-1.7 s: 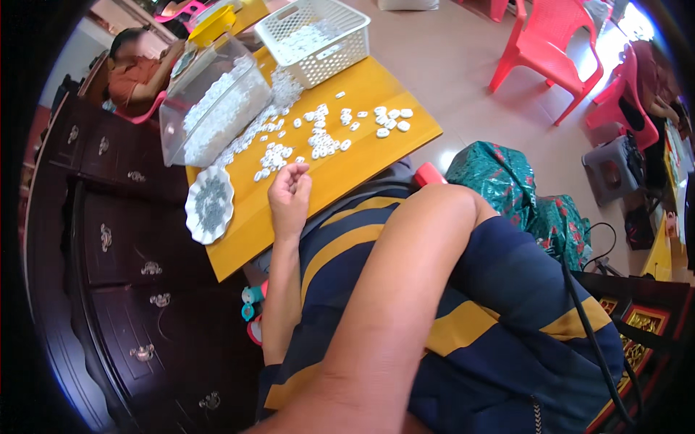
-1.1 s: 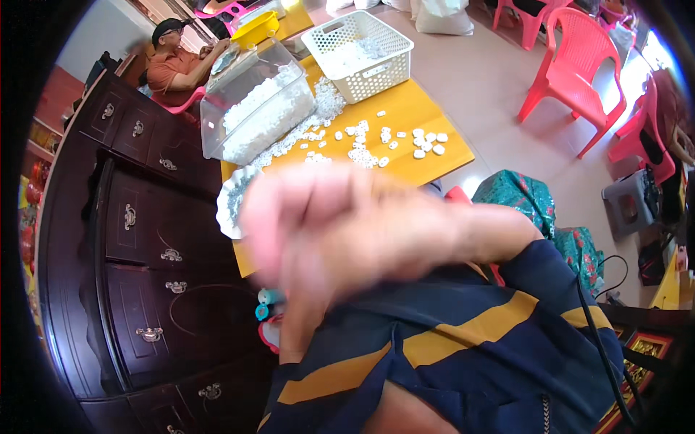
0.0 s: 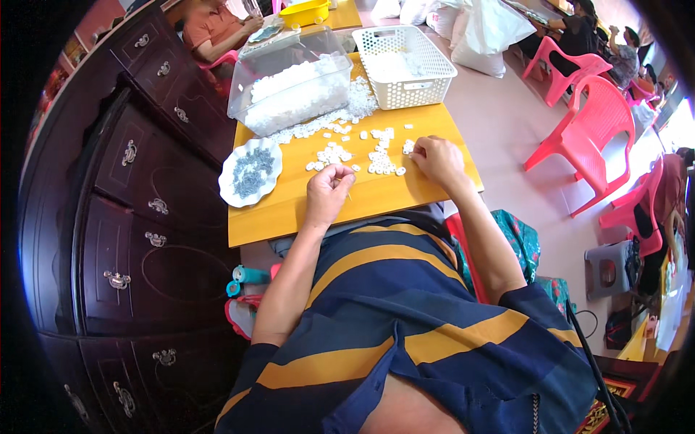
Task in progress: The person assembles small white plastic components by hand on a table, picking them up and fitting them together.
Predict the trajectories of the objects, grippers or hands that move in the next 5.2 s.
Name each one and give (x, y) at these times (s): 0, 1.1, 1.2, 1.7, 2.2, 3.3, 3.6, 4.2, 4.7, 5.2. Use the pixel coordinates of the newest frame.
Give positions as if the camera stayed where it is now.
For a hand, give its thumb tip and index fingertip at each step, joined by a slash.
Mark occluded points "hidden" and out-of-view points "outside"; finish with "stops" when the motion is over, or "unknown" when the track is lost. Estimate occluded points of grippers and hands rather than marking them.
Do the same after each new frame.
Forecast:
small white plastic shell: hidden (379, 184) (379, 185) (378, 189) (377, 190) (412, 159) (414, 157) (411, 157) (405, 169) (399, 173)
left hand: (352, 177)/(351, 175) (369, 181)/(368, 177) (371, 183)/(371, 178) (373, 186)/(373, 181) (372, 188)/(374, 183) (396, 173)/(395, 166) (404, 171)/(400, 169) (378, 166)/(378, 162) (383, 167)/(384, 161) (383, 169)/(387, 162)
right hand: (416, 155)/(420, 154) (382, 185)/(380, 179) (382, 185)/(382, 178) (383, 189)/(387, 185) (382, 191)/(387, 187) (415, 157)/(411, 155) (418, 154)/(419, 152) (415, 160)/(415, 153) (411, 162)/(411, 163) (406, 164)/(406, 166)

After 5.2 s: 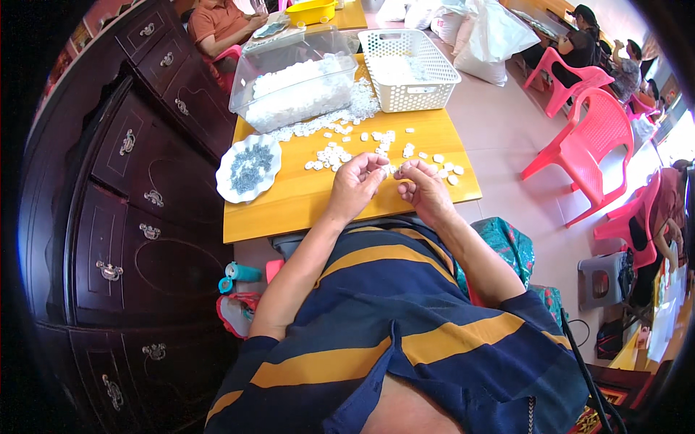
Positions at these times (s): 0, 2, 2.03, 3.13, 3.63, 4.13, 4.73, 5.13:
right hand: (406, 167)/(405, 169) (394, 177)/(392, 176) (393, 178)/(391, 178) (395, 171)/(391, 177) stops

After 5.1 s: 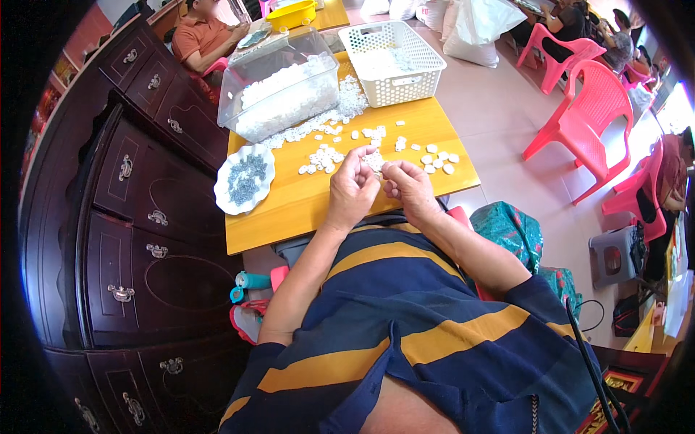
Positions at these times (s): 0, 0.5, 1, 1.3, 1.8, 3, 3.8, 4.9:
small white plastic shell: (381, 169) (381, 170) (382, 170) (380, 171) (380, 173) (427, 169) hidden hidden
small white plastic shell: (378, 168) (378, 169) (378, 169) (378, 171) (378, 173) (425, 169) hidden hidden
left hand: (374, 175)/(373, 152) (375, 175)/(373, 152) (381, 176)/(375, 153) (382, 179)/(382, 163) (381, 180)/(381, 168) (399, 165)/(399, 146) (400, 173)/(394, 168) (395, 161)/(397, 165)
right hand: (386, 165)/(385, 170) (386, 167)/(383, 171) (387, 168)/(386, 173) (387, 168)/(387, 175) (387, 170)/(386, 177) (432, 170)/(439, 171) (425, 159)/(429, 159) (401, 164)/(401, 169)

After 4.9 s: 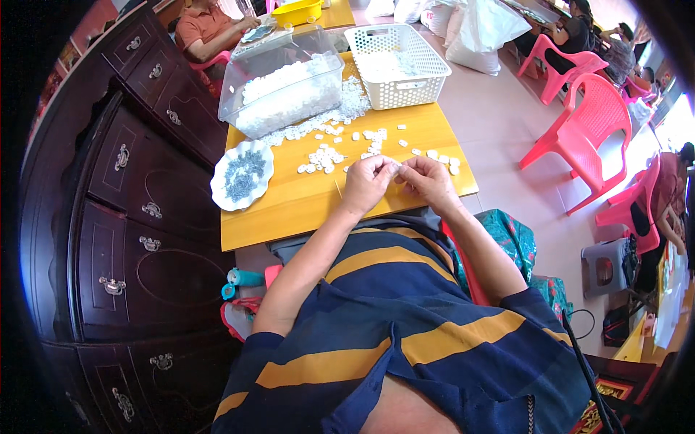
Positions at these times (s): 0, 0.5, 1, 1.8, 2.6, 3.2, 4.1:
left hand: (395, 165)/(397, 168) (378, 173)/(377, 178) (378, 183)/(376, 184) (340, 161)/(340, 157) (348, 147)/(345, 150) (385, 166)/(386, 168) (348, 175)/(350, 174)
right hand: (401, 168)/(400, 173) (400, 175)/(402, 178) (396, 170)/(399, 168) (388, 182)/(385, 181) (389, 180)/(386, 180) (392, 170)/(392, 178) (388, 165)/(390, 166)

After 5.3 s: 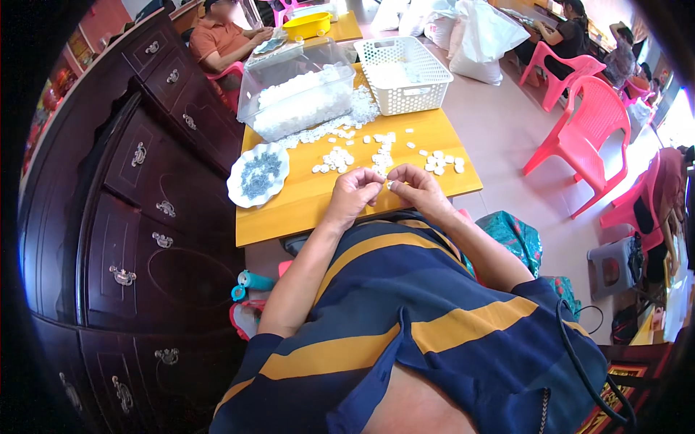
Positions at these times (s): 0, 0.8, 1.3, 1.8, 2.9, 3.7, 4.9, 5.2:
small white plastic shell: (389, 183) (383, 184) (385, 178) (388, 179) (388, 182) (387, 184) (424, 153) (424, 153)
left hand: (380, 184)/(381, 183) (380, 184)/(383, 182) (382, 180)/(385, 174) (383, 185)/(385, 178) (379, 185)/(377, 186) (380, 186)/(379, 188) (400, 174)/(401, 166) (402, 173)/(398, 171)
right hand: (392, 184)/(389, 181) (385, 186)/(384, 187) (387, 182)/(386, 186) (389, 184)/(391, 192) (391, 184)/(389, 187) (391, 186)/(389, 187) (432, 152)/(428, 155) (429, 153)/(426, 155)

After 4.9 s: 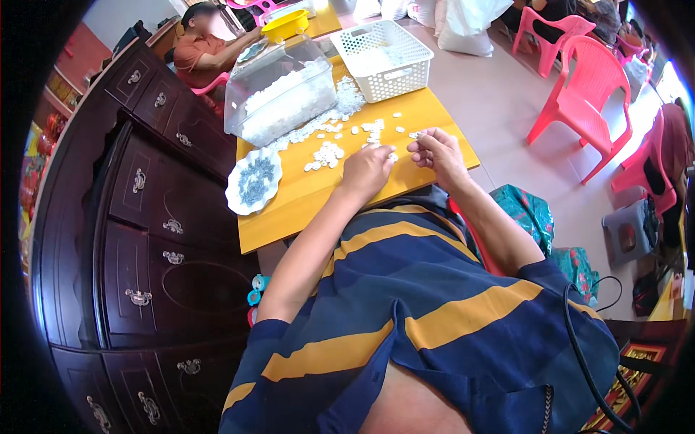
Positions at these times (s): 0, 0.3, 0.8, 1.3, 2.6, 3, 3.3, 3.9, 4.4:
small white plastic shell: (414, 136) (414, 136) (406, 145) (386, 163) (386, 165) (385, 168) (384, 169) (382, 171) (379, 176)
small white plastic shell: (393, 157) (395, 159) (376, 154) (375, 170) (365, 169) (371, 168) (373, 169) (375, 171) (375, 176)
left hand: (393, 160)/(392, 152) (395, 159)/(391, 158) (378, 158)/(375, 154) (376, 175)/(376, 164) (362, 167)/(365, 167) (371, 174)/(370, 164) (374, 175)/(373, 165) (375, 175)/(376, 165) (376, 179)/(378, 169)
right hand: (421, 134)/(418, 137) (419, 135)/(416, 138) (408, 143)/(407, 146) (390, 163)/(390, 163) stops

